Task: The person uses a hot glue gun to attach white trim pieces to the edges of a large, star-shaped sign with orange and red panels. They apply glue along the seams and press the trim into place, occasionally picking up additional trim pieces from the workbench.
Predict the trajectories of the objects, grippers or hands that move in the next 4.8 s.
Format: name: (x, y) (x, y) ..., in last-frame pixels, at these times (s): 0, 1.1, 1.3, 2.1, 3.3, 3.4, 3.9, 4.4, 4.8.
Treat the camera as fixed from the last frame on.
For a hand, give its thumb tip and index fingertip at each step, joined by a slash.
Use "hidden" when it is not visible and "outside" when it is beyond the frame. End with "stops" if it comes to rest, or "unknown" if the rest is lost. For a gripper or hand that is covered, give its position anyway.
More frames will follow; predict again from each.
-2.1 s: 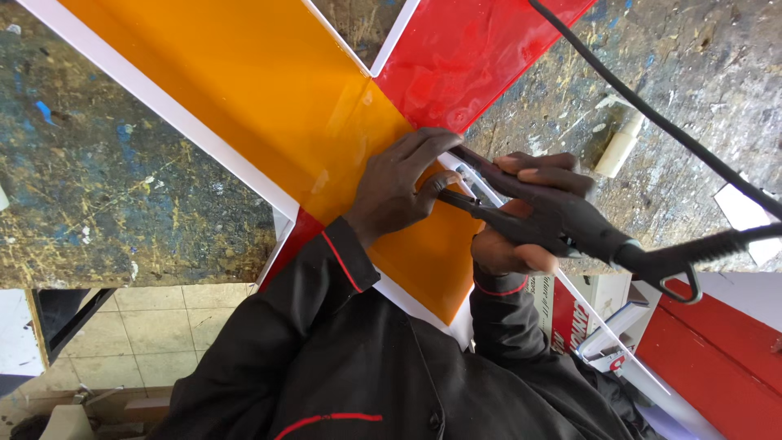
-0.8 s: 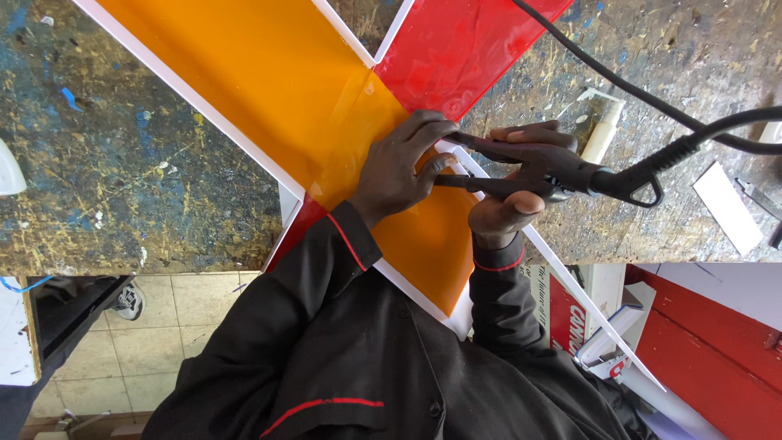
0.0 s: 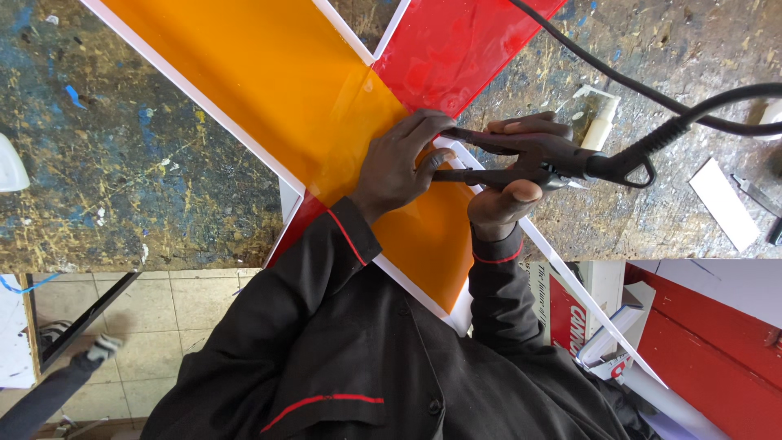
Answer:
left hand: (454, 147)/(459, 120) (451, 148)/(453, 122) (452, 149)/(452, 119) (449, 146)/(437, 149) (446, 147)/(444, 133) (445, 146)/(443, 135) (449, 143)/(442, 127) (449, 145)/(452, 121) (450, 144)/(461, 122)

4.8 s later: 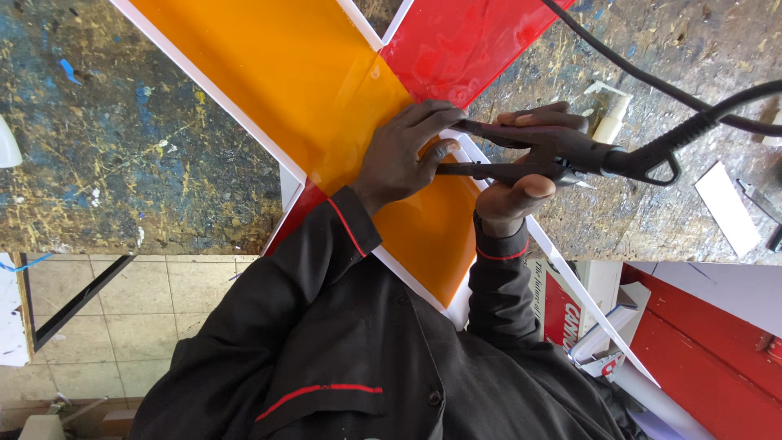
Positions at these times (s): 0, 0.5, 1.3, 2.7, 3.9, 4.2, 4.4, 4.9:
black corded flat iron heat tool: (546, 153) (546, 156) (530, 153) (529, 150) (526, 156) (534, 151) (553, 166) (548, 168)
long white trim strip: (560, 265) (560, 265) (560, 265) (602, 261) (605, 228) stops
left hand: (460, 137)/(471, 114) (461, 143)/(471, 118) (453, 144)/(465, 113) (453, 146)/(466, 126) (452, 145)/(463, 124) (450, 146)/(463, 122) (453, 146)/(461, 117) (454, 143)/(453, 107)
right hand: (547, 194)/(536, 126) (539, 194)/(535, 126) (571, 231)/(575, 175) (559, 217)/(545, 204) (572, 210)/(611, 169) (539, 208)/(505, 132) (546, 210)/(543, 126) (539, 214)/(538, 126)

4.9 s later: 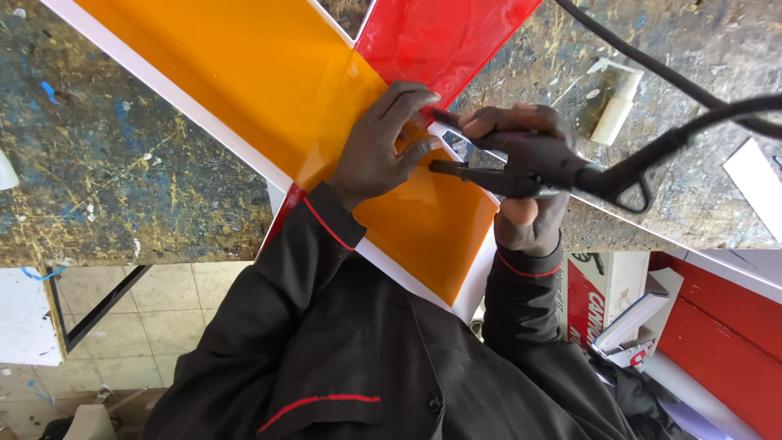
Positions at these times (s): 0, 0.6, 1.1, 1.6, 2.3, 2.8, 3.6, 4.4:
black corded flat iron heat tool: (528, 164) (528, 147) (512, 140) (522, 149) (522, 147) (520, 141) (516, 177) (520, 177)
left hand: (440, 137)/(437, 98) (433, 131)/(436, 101) (439, 129)/(439, 102) (437, 129)/(445, 100) (448, 131)/(457, 102) (447, 130)/(451, 91) (447, 136)/(447, 87) (439, 141)/(456, 113)
right hand: (517, 216)/(517, 116) (530, 187)/(536, 94) (519, 194)/(535, 91) (530, 195)/(536, 93) (532, 202)/(541, 75) (541, 196)/(542, 72) (534, 237)/(474, 145) (530, 244)/(467, 186)

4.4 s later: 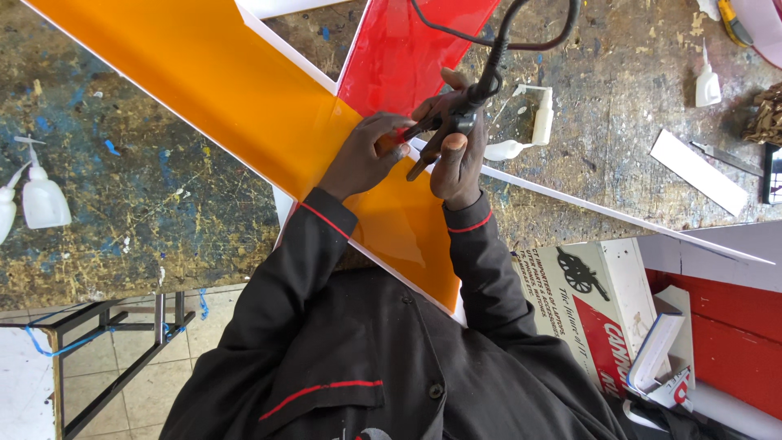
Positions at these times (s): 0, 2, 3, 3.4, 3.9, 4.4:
black corded flat iron heat tool: (450, 117) (473, 106) (391, 43) (394, 80) (398, 103) (416, 140)
long white trim strip: (593, 207) (578, 198) (591, 209) (585, 182) (587, 153) (609, 203)
left hand: (405, 146)/(414, 125) (503, 121)/(484, 76) (413, 28)/(390, 40) (399, 51)/(399, 50) (398, 76)/(400, 70) (415, 112)/(416, 101)
right hand: (460, 143)/(423, 149) (539, 128)/(506, 108) (523, 177)/(520, 164) (533, 158)/(525, 152) (536, 141)/(531, 130) (499, 194)/(495, 190)

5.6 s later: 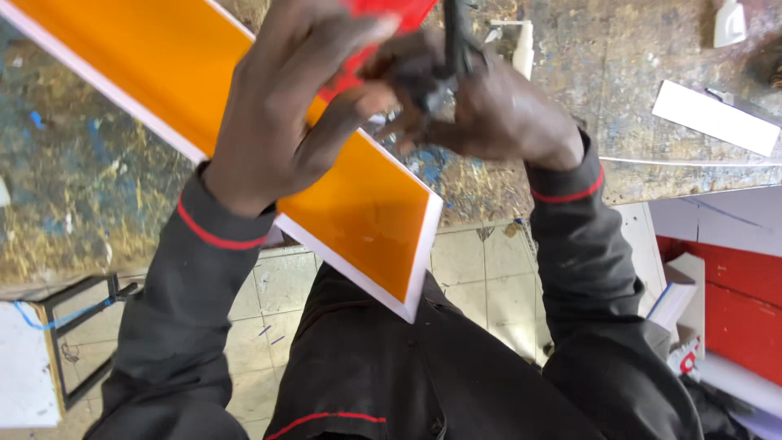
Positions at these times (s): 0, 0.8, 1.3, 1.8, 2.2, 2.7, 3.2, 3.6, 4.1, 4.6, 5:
black corded flat iron heat tool: (422, 79) (376, 93) (368, 81) (379, 93) (375, 90) (358, 92) (374, 98) (373, 94) (385, 92) (370, 82) (367, 79)
left hand: (380, 96)/(386, 24) (331, 114)/(334, 79) (334, 118)/(335, 90) (355, 113)/(339, 84) (362, 114)/(348, 88) (354, 106)/(341, 91) (350, 109)/(345, 87) (344, 102)/(343, 87) (354, 114)/(347, 67) (321, 97)/(339, 50) (328, 107)/(339, 59)
right hand: (391, 125)/(374, 73) (346, 118)/(341, 63) (338, 114)/(339, 55) (343, 122)/(351, 69) (339, 123)/(345, 63) (332, 91)/(323, 69) (337, 102)/(341, 79) (340, 89)/(347, 81) (346, 107)/(346, 89) (356, 92)/(345, 74) (364, 91)/(349, 78)

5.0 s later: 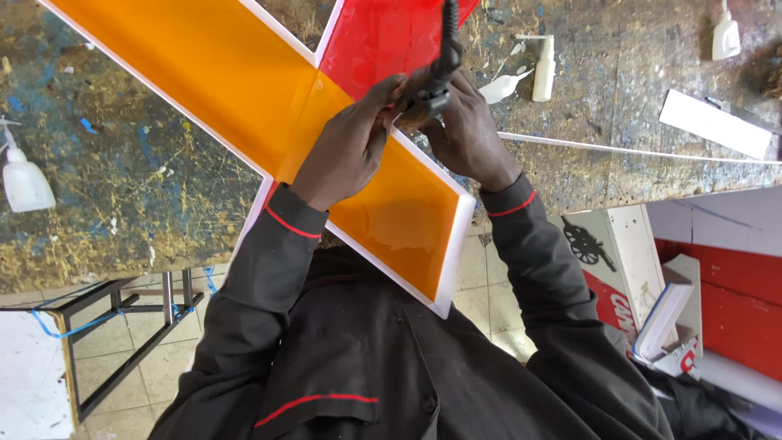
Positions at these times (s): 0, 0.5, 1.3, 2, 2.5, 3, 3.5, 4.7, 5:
black corded flat iron heat tool: (425, 95) (417, 86) (412, 83) stops
left hand: (388, 120)/(403, 78) (377, 160)/(350, 116) (384, 167)/(357, 131) (382, 155)/(354, 131) (392, 169)/(342, 113) (399, 163)/(348, 128) (379, 157)/(355, 139) stops
right hand: (421, 106)/(409, 95) (402, 128)/(420, 98) (407, 129)/(415, 97) (403, 134)/(411, 89) (407, 127)/(412, 95) stops

